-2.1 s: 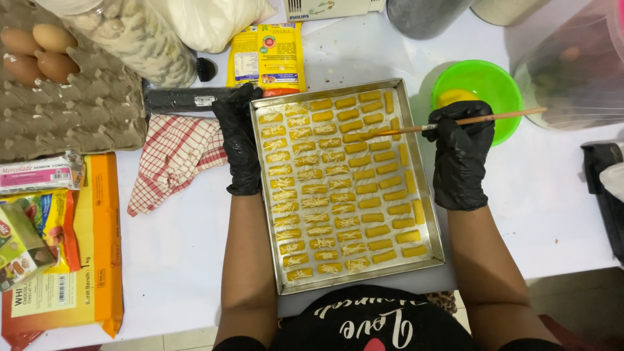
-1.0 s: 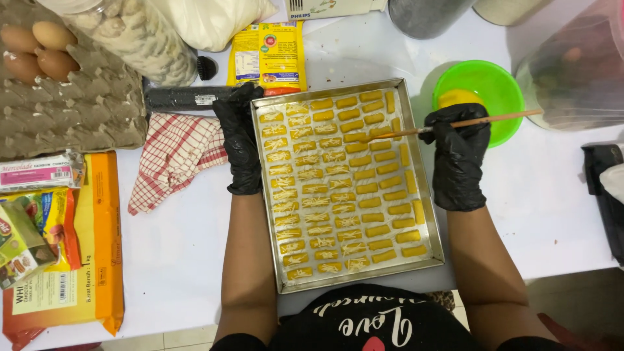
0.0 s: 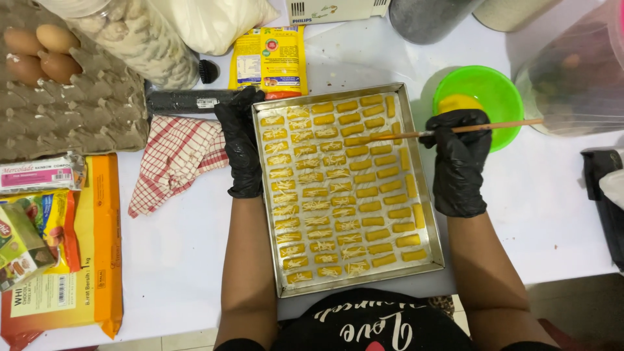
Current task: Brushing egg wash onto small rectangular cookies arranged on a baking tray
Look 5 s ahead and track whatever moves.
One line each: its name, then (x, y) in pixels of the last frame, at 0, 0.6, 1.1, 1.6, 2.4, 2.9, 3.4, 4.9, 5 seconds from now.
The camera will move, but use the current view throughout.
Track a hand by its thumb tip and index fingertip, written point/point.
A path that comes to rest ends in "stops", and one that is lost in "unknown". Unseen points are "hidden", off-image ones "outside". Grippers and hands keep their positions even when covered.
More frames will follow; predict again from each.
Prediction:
wooden-handled pastry brush: (446, 132) (431, 133) (430, 134) (430, 135) (396, 133) (401, 138) (394, 140) (558, 108) (557, 110)
left hand: (228, 127)/(247, 88) (227, 123)/(244, 87) (221, 119)/(241, 89) (235, 138)/(225, 96) (238, 139)/(236, 89) (219, 109)/(251, 85) (217, 110)/(250, 86) (219, 106)/(246, 89) (218, 106)/(246, 89)
right hand: (421, 123)/(432, 117) (421, 130)/(416, 117) (413, 135)/(422, 125) (414, 138)/(418, 127) (378, 136)/(383, 123) (380, 147)/(386, 128) (378, 143)/(386, 126) (595, 102)/(582, 112) (568, 99)/(565, 102)

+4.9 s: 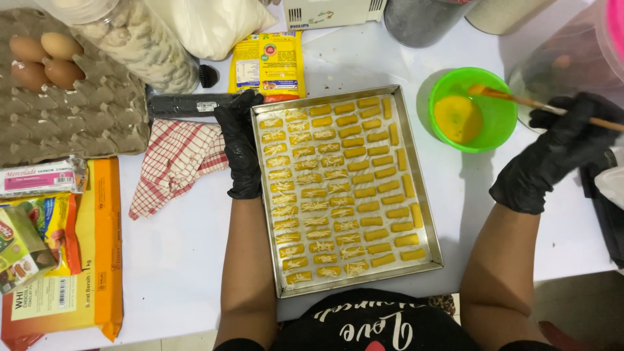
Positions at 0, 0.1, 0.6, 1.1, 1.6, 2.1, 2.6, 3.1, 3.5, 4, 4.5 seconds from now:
wooden-handled pastry brush: (551, 109) (550, 111) (501, 109) (507, 111) (506, 118) (514, 118) (533, 118) (528, 108) (474, 109) (428, 129) (427, 133)
right hand: (586, 102)/(574, 112) (560, 100)/(557, 103) (497, 99)/(494, 99) (506, 104)/(496, 100) (500, 116)/(495, 108) (510, 114)/(502, 108) (533, 109)/(526, 110) (548, 105)/(535, 103) (500, 109)/(497, 100) (424, 124)/(427, 114) (417, 132)/(438, 114)

